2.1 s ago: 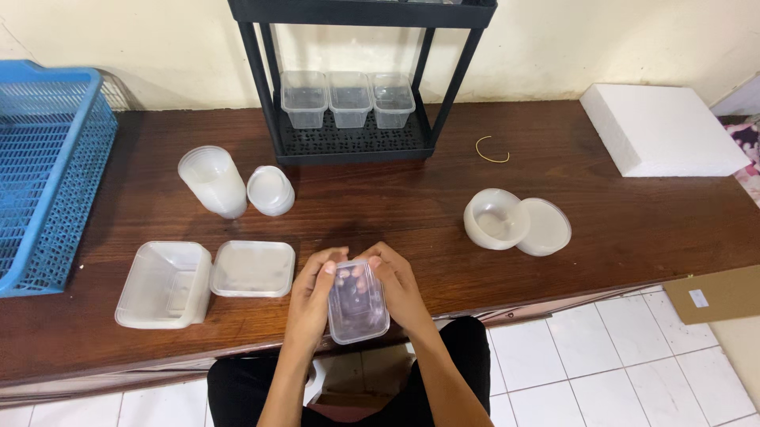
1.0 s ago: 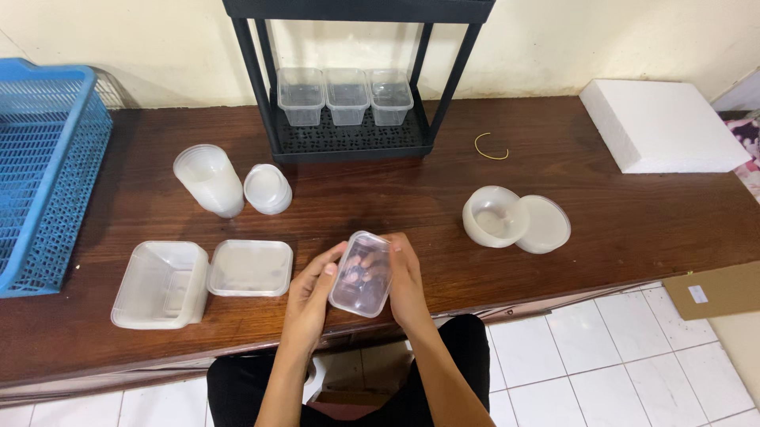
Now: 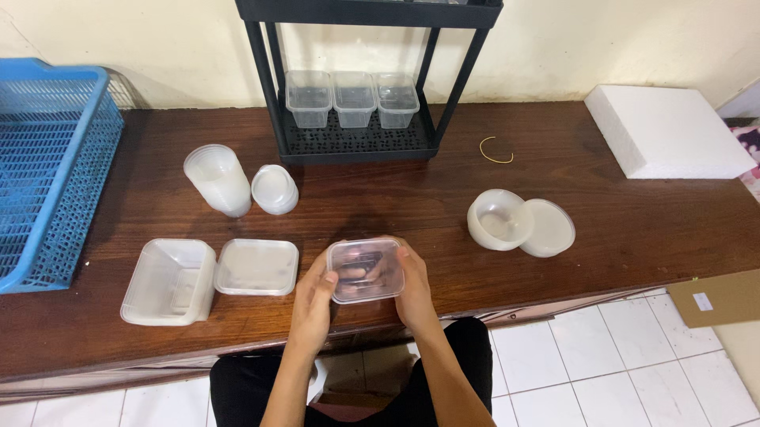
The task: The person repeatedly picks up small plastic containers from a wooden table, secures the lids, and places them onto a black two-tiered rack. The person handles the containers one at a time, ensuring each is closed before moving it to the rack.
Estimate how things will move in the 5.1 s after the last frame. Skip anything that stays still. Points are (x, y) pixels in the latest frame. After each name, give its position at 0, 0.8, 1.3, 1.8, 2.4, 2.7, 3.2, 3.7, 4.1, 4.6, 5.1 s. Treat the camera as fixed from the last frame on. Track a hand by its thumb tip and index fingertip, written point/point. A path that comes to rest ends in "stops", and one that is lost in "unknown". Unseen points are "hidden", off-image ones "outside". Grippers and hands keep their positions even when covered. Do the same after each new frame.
clear rectangular container with lid: (365, 270) (358, 257) (357, 242) (355, 133) (328, 123) (327, 123) (324, 125) stops
left hand: (335, 270)/(347, 246) (327, 260)/(325, 241) (349, 265)/(338, 232) (341, 168)/(305, 148) (340, 144)/(291, 122) (337, 143)/(288, 127) (337, 146)/(295, 124) (351, 166)/(290, 147) (238, 286)/(225, 274) (185, 301)/(80, 304) (175, 298)/(69, 305)
right hand: (399, 242)/(371, 239) (396, 252)/(386, 245) (379, 260)/(404, 210) (380, 145)/(390, 126) (346, 143)/(358, 124) (347, 145)/(357, 126) (348, 142)/(353, 115) (357, 152)/(362, 141) (271, 269)/(273, 233) (243, 306)/(244, 243) (237, 295)/(244, 245)

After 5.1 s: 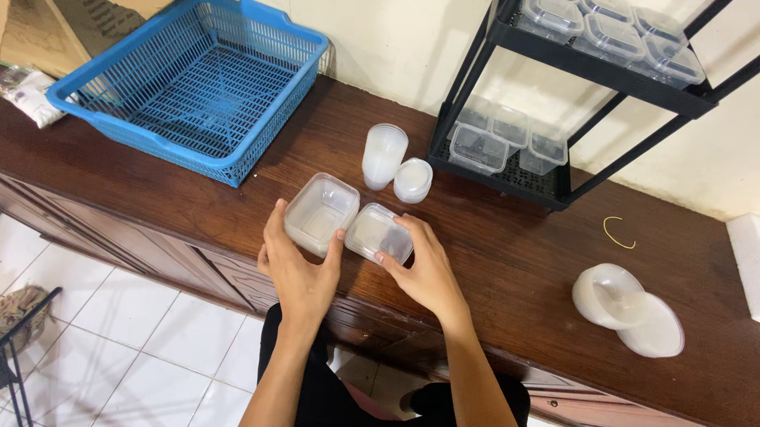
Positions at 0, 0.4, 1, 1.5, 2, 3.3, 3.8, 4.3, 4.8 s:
clear rectangular plastic container: (322, 212) (341, 189) (482, 284) (468, 284) (467, 288) (467, 297) (466, 289) stops
clear rectangular plastic lid: (380, 235) (416, 228) (534, 311) (526, 317) (531, 319) (483, 293) (471, 286) stops
left hand: (342, 234)/(277, 201) (362, 222)/(297, 177) (481, 306)/(471, 249) (466, 309)/(453, 242) (461, 310)/(460, 249) (463, 321)/(460, 258) (461, 317)/(452, 242) (459, 306)/(454, 253) (461, 309)/(455, 260)
right hand: (377, 255)/(397, 218) (408, 250)/(431, 214) (529, 334)/(556, 300) (524, 348)/(559, 304) (531, 348)/(579, 293) (452, 324)/(482, 266) (516, 293)/(495, 273) (495, 317)/(503, 270) (492, 317)/(503, 271)

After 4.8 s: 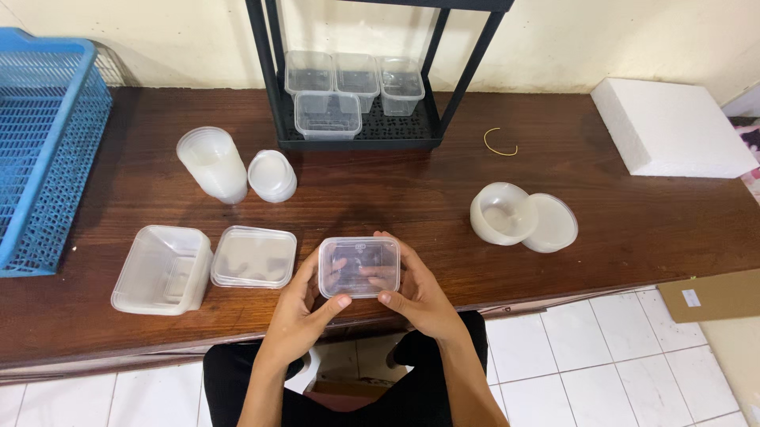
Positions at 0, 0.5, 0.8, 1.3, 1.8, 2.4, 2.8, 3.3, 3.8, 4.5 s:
clear rectangular plastic container: (359, 268) (360, 271) (360, 278) (360, 287) (364, 291) (364, 292) (366, 285) (365, 265) (365, 267) (368, 260)
clear rectangular plastic lid: (359, 266) (360, 269) (360, 277) (360, 287) (364, 294) (364, 294) (366, 283) (365, 261) (365, 265) (368, 257)
left hand: (350, 297)/(332, 246) (330, 284)/(330, 246) (325, 277)/(334, 252) (320, 264)/(333, 261) (350, 266)/(348, 262) (335, 266)/(341, 257) (348, 271)/(336, 243) (362, 299)/(339, 246) (359, 289)/(341, 259) (352, 272)/(331, 232)
right hand: (377, 295)/(380, 237) (389, 279)/(381, 241) (394, 270)/(378, 248) (396, 268)/(380, 261) (378, 274)/(378, 266) (404, 263)/(381, 269) (410, 257)/(382, 259) (401, 263)/(390, 241) (382, 285)/(386, 240) (387, 272)/(400, 230)

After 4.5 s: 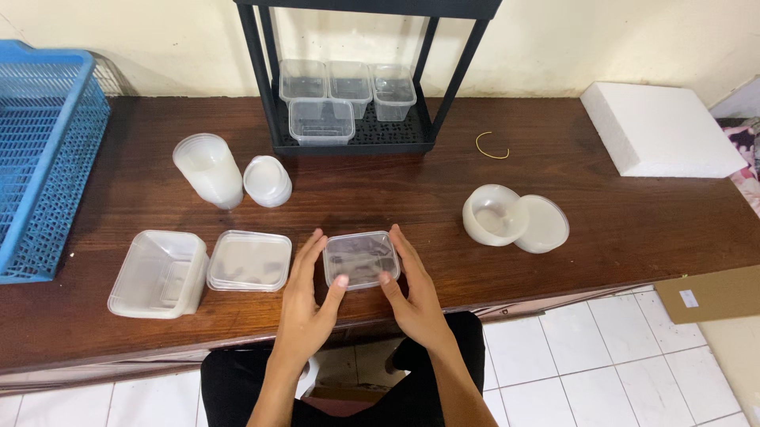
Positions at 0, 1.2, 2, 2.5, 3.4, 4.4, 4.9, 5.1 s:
clear rectangular plastic container: (361, 261) (395, 136) (385, 119) stops
clear rectangular plastic lid: (361, 259) (395, 132) (385, 115) stops
clear rectangular plastic container: (158, 274) (158, 274) (158, 274) (158, 274) (158, 274) (190, 257) stops
left hand: (346, 273)/(324, 235) (390, 163)/(361, 122) (385, 139)/(364, 109) (375, 141)/(359, 109) (363, 167)/(362, 142) (187, 294)/(67, 301) (177, 291)/(75, 292) (174, 290)/(74, 292)
right hand: (380, 273)/(393, 231) (412, 159)/(434, 125) (399, 130)/(404, 107) (400, 136)/(402, 114) (377, 145)/(374, 131) (238, 302)/(236, 225) (236, 290)/(229, 231) (235, 292)/(229, 231)

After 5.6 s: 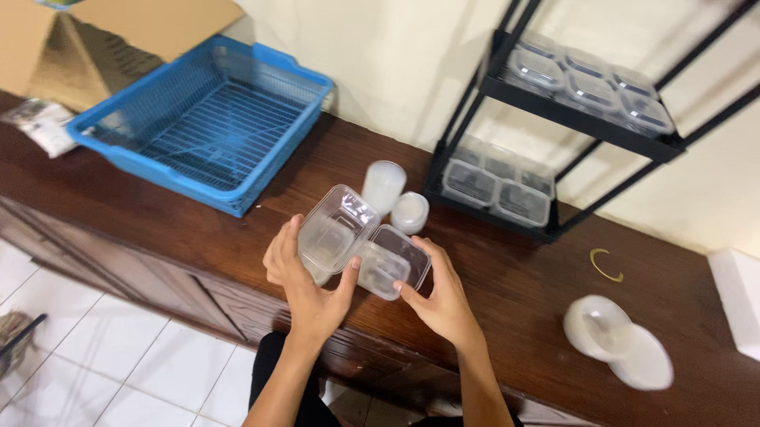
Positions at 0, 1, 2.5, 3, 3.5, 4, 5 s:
clear rectangular plastic container: (336, 230) (453, 320) (456, 321) (456, 322) (455, 324) (453, 324) (455, 315)
clear rectangular plastic lid: (394, 257) (521, 353) (513, 332) (495, 326) (480, 320) (476, 320) (470, 311)
left hand: (356, 260)/(296, 218) (460, 345)/(450, 268) (457, 347)/(459, 275) (458, 350)/(459, 277) (451, 350)/(458, 279) (450, 351)/(459, 281) (448, 310)/(442, 272)
right hand: (395, 285)/(416, 237) (525, 390)/(541, 332) (483, 357)/(510, 299) (460, 353)/(486, 294) (444, 349)/(466, 289) (443, 354)/(464, 290) (513, 317)/(489, 295)

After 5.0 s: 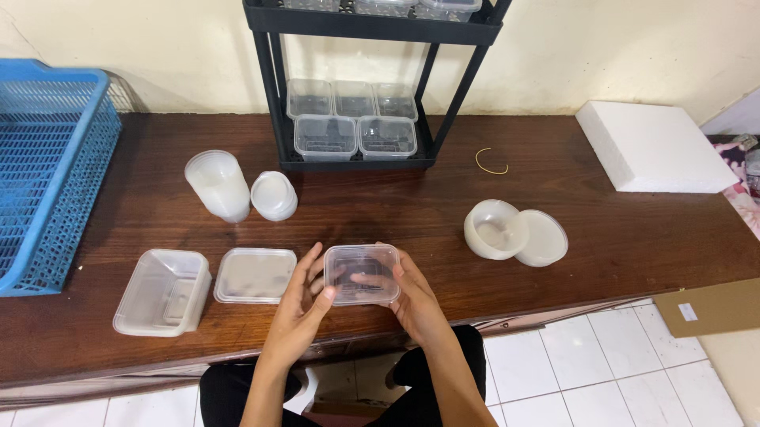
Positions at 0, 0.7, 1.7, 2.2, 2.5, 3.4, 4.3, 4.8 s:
clear rectangular plastic container: (361, 275) (358, 270) (360, 269) (363, 273) (357, 265) (354, 256) (361, 268) (347, 266)
clear rectangular plastic lid: (361, 273) (358, 268) (360, 267) (363, 270) (357, 264) (354, 254) (361, 267) (347, 264)
left hand: (333, 286)/(319, 246) (346, 297)/(331, 253) (335, 288)/(329, 253) (330, 282)/(333, 256) (327, 277)/(327, 252) (329, 281)/(326, 269) (329, 280)/(325, 264) (331, 284)/(317, 250)
right hand: (397, 262)/(374, 247) (368, 299)/(379, 242) (364, 298)/(381, 240) (358, 301)/(382, 239) (350, 301)/(381, 244) (346, 292)/(364, 241) (351, 292)/(388, 248) (345, 303)/(365, 244)

